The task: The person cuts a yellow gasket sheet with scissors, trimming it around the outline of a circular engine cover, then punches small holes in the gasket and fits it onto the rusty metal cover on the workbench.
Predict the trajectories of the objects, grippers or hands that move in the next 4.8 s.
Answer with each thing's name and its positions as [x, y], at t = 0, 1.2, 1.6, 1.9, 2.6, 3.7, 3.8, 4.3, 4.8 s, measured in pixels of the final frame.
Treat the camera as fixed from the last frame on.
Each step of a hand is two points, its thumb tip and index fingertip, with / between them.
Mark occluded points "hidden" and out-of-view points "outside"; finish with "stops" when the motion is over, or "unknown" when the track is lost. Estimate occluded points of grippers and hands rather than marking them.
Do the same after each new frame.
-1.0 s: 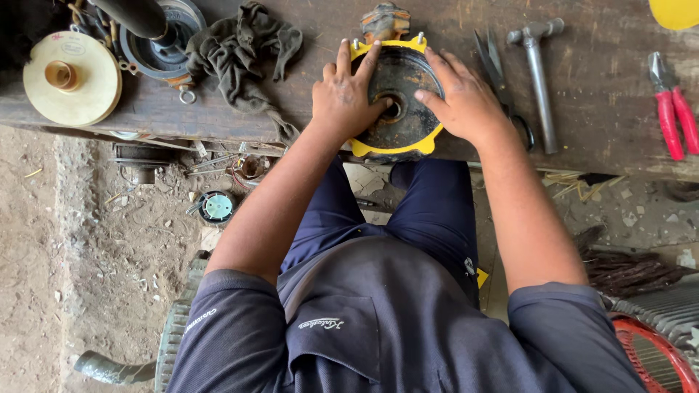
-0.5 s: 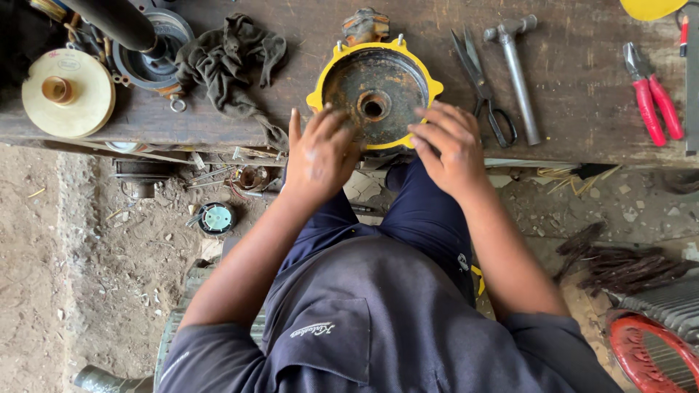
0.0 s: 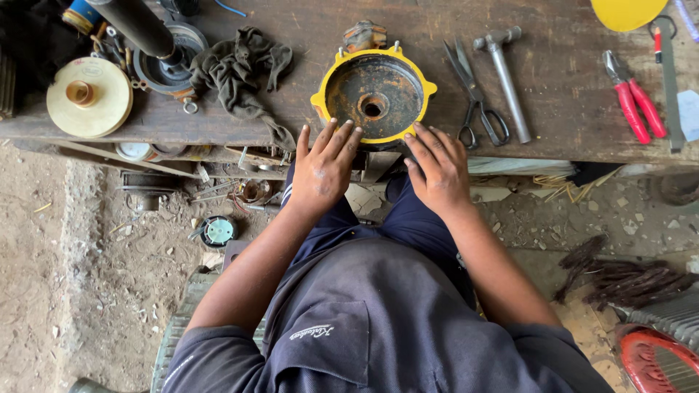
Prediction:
yellow round gasket sheet: [628, 12] [628, 12] [628, 12] [628, 12] [628, 12] [628, 12] [628, 12] outside outside
rusty round metal cover with yellow gasket rim: [372, 96] [372, 96] [372, 96] [372, 96] [364, 75] [382, 77] [383, 76] [380, 91] [363, 68]
left hand: [347, 156]/[357, 127] [340, 140]/[349, 130] [329, 135]/[336, 129] [328, 141]/[324, 119] [343, 144]/[342, 120] [394, 157]/[404, 119] [399, 155]/[407, 118] [392, 173]/[404, 130] [381, 129]/[388, 102]
right hand: [407, 160]/[407, 136] [395, 160]/[403, 132] [392, 163]/[401, 137] [440, 152]/[451, 136] [398, 133]/[414, 102] [486, 164]/[496, 156] [489, 161]/[499, 152] [565, 40]/[622, 3] outside

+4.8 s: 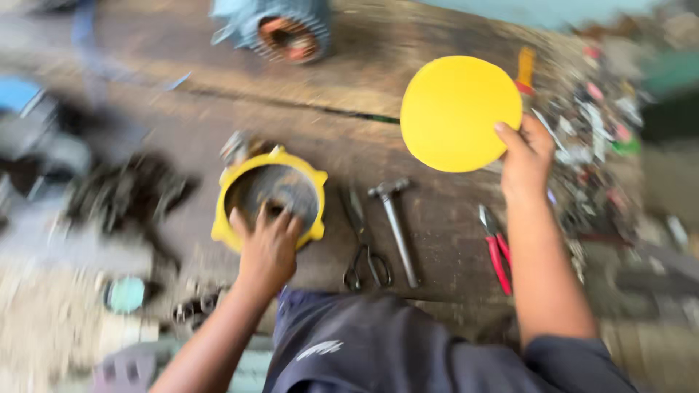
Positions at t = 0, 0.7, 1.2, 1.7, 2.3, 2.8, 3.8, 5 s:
yellow round gasket sheet: [460, 114] [494, 234] [674, 378] outside outside [676, 106] [557, 121] hidden
left hand: [288, 241]/[298, 214] [431, 266]/[425, 211] [595, 331]/[631, 337] outside [677, 210]/[677, 202] [622, 114]/[615, 113] [590, 151]/[586, 154] [480, 6]/[475, 9]
right hand: [495, 123]/[497, 115] [525, 236]/[527, 221] outside outside outside [681, 102]/[679, 101] [561, 120]/[558, 118] outside

